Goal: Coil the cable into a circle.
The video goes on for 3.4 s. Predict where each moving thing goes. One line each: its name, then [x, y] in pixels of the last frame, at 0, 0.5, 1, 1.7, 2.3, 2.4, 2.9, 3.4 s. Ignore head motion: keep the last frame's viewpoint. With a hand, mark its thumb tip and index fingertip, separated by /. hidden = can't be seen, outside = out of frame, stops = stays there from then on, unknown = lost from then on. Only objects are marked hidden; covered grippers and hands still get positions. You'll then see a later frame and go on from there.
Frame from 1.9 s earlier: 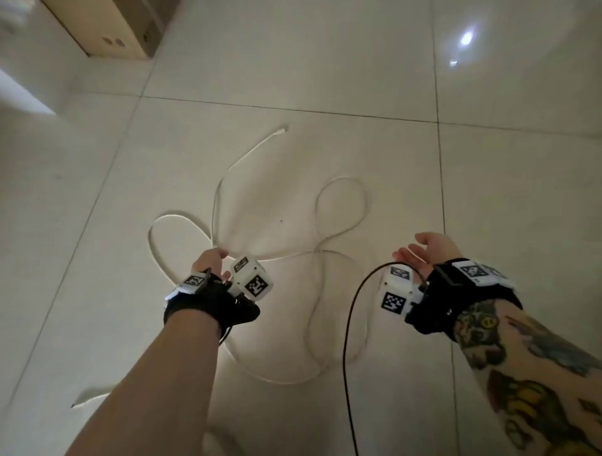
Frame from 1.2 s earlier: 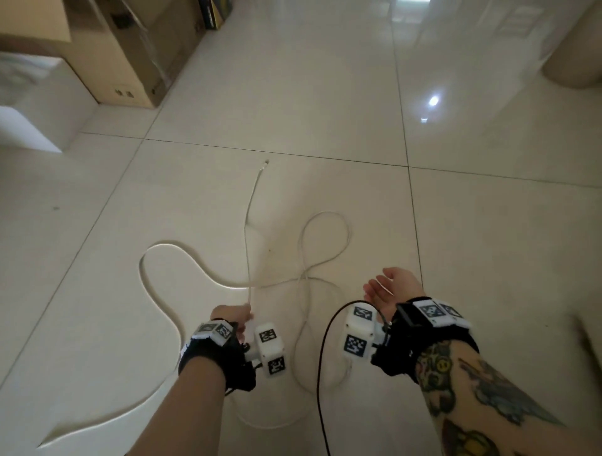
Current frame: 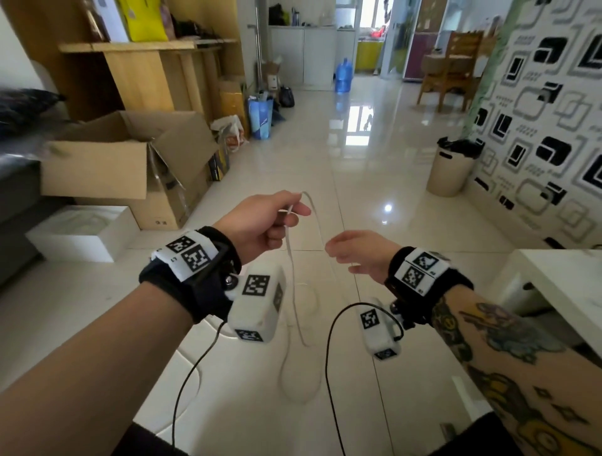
white cable: [293, 282] [280, 283] [235, 295] [267, 283] [277, 284] [278, 277] [282, 275] [278, 300]
left hand: [299, 195]/[307, 213] [297, 198]/[298, 217] [194, 165]/[208, 174] [284, 241]/[290, 223] [310, 248]/[314, 266] [301, 237]/[306, 250] [259, 192]/[262, 197] [294, 243]/[300, 256]
right hand: [324, 251]/[323, 247] [301, 253]/[302, 242] [338, 263]/[344, 271] [292, 290]/[293, 297] [307, 244]/[320, 232] [321, 227]/[336, 219] [299, 330]/[304, 342] [348, 279]/[374, 282]

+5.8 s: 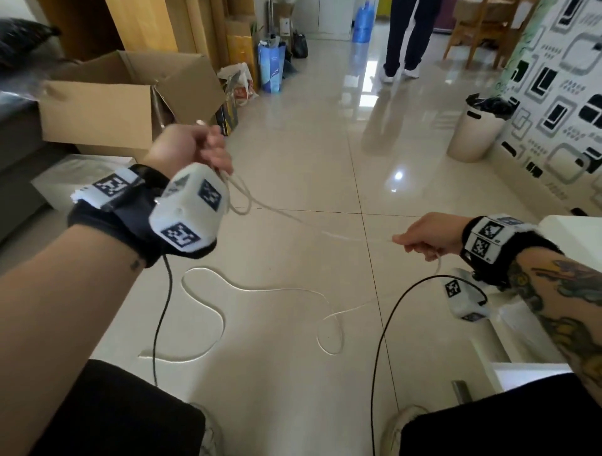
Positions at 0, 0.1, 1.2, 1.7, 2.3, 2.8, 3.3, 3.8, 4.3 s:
white cable: [282, 214] [283, 229] [313, 232] [268, 175] [241, 189] [307, 228] [304, 226] [277, 186] [216, 182]
left hand: [232, 128]/[219, 131] [254, 151]/[254, 152] [318, 201]/[329, 216] [222, 135]/[232, 133] [198, 119]/[201, 120] [319, 193]/[331, 208] [306, 192]/[322, 207] [257, 140]/[257, 145] [182, 120]/[170, 123]
right hand: [390, 241]/[410, 251] [384, 234]/[402, 245] [325, 216]/[326, 206] [339, 211]/[351, 243] [394, 224]/[428, 242] [338, 205]/[332, 214] [313, 213]/[312, 214] [324, 196]/[355, 232] [404, 221]/[427, 238]

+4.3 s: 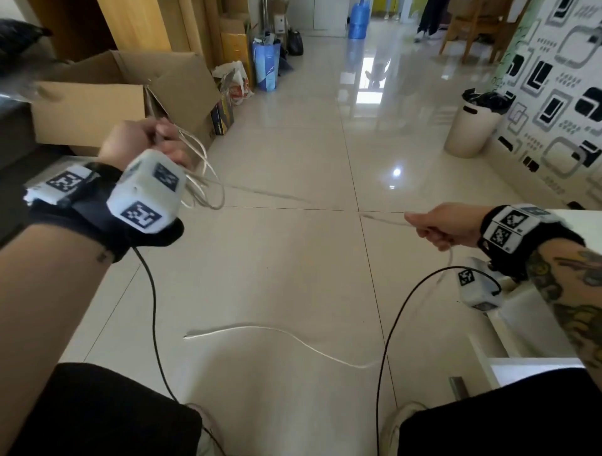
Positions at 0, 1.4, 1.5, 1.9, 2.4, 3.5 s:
white cable: [207, 181] [282, 194] [312, 223] [325, 255] [306, 238] [261, 197]
left hand: [171, 119]/[159, 123] [295, 153]/[300, 167] [338, 189]/[335, 208] [348, 251]/[342, 271] [319, 199]/[331, 213] [246, 154]/[250, 155]
right hand: [399, 217]/[422, 234] [420, 202]/[432, 211] [409, 197]/[426, 211] [370, 178]/[373, 191] [315, 199]/[314, 208] [352, 218]/[366, 231]

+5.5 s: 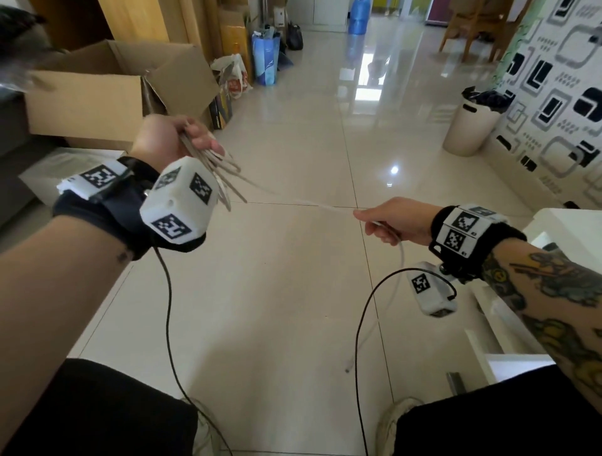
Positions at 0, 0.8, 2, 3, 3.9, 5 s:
white cable: [221, 171] [306, 232] [252, 174] [311, 232] [312, 221] [336, 194]
left hand: [190, 125]/[193, 123] [313, 208]/[329, 218] [228, 132]/[233, 127] [323, 202]/[337, 219] [314, 197]/[324, 202] [314, 194]/[314, 189]
right hand: [351, 214]/[367, 233] [331, 214]/[317, 209] [354, 231]/[365, 246] [328, 206]/[334, 197] [321, 203]/[325, 194] [349, 177]/[353, 180]

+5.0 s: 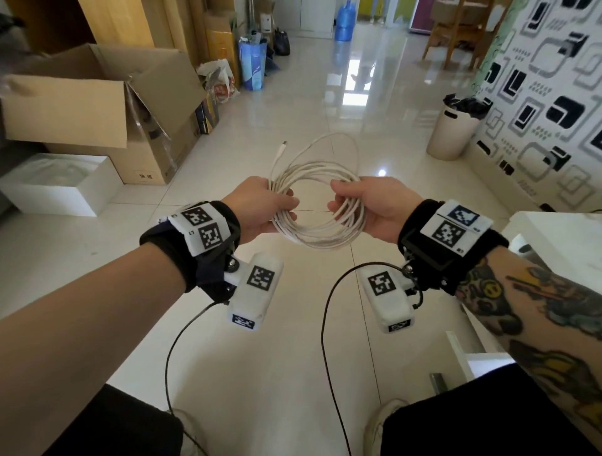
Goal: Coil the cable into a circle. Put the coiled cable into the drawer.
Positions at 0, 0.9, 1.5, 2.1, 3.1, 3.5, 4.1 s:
white cable: [318, 202] outside outside outside outside stops
white drawer: [484, 364] [484, 364] [484, 364] [484, 364] [484, 364] [484, 364] outside
left hand: [297, 202]/[297, 197] outside [588, 435]/[576, 419] outside [550, 382]/[552, 381] [513, 366]/[477, 352] [530, 355]/[514, 343]
right hand: [331, 185]/[335, 188] outside outside outside outside outside outside

